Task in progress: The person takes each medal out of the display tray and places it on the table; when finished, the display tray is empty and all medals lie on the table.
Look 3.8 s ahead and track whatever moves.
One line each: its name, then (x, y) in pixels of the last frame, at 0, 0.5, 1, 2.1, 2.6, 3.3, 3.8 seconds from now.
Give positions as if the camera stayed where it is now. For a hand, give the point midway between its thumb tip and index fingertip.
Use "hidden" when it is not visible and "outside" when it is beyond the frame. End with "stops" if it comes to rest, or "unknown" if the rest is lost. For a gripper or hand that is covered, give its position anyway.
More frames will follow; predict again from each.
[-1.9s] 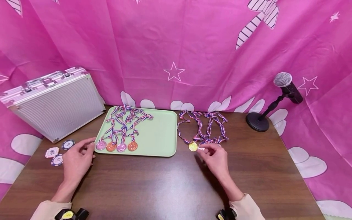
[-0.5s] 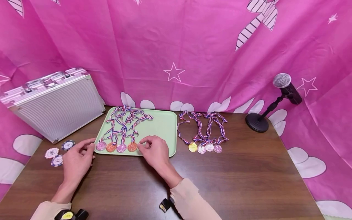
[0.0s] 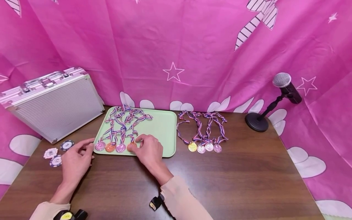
bronze medal with striped ribbon: (131, 147) (135, 147) (141, 146) (158, 137) (163, 127) (189, 117) (240, 111)
right hand: (127, 144) (129, 145) (136, 144) (153, 132) (160, 123) (186, 114) (236, 107)

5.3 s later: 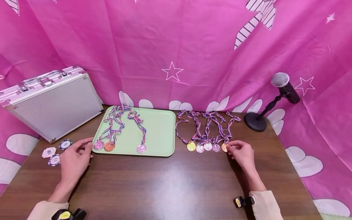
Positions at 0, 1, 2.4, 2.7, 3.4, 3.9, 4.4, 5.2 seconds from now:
silver medal with striped ribbon: (141, 149) (141, 149) (141, 149) (141, 149) (143, 148) (147, 146) (156, 136) (192, 123)
right hand: (221, 145) (221, 142) (145, 148) (138, 147) (138, 146) (144, 142) (152, 131) (189, 118)

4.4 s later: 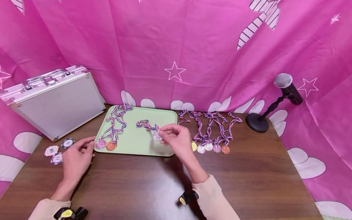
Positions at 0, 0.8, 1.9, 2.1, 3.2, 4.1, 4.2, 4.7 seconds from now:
silver medal with striped ribbon: (158, 136) (195, 123) (246, 115) (240, 129) (233, 151) stops
right hand: (154, 131) (192, 118) (242, 112) (235, 127) (228, 147) (211, 148) (202, 149) (165, 153)

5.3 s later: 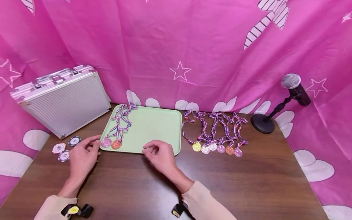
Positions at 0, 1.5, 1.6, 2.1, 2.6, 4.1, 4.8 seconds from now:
bronze medal with striped ribbon: (116, 144) (121, 144) (125, 145) (145, 145) (151, 145) (193, 116) (208, 109)
right hand: (138, 149) (120, 143) (122, 143) (143, 141) (146, 143) (189, 111) (205, 107)

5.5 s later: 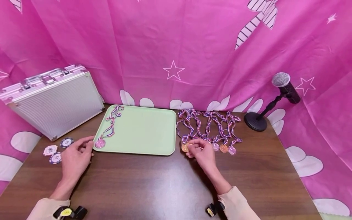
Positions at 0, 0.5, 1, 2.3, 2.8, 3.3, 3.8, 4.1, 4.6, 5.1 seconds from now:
silver medal with striped ribbon: (100, 143) (100, 143) (100, 143) (100, 143) (100, 143) (100, 143) (100, 143) (100, 144) (107, 145) (119, 144)
right hand: (182, 144) (181, 151) (182, 153) (140, 147) (122, 148) (113, 145) (102, 142) (100, 141) (106, 142) (115, 140)

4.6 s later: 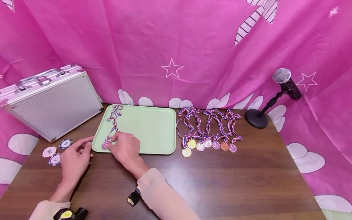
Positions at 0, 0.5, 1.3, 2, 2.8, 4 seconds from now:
silver medal with striped ribbon: (106, 145) (119, 144) (124, 144) (145, 147) (178, 142) (216, 132)
right hand: (105, 142) (115, 141) (120, 140) (139, 142) (173, 138) (212, 130)

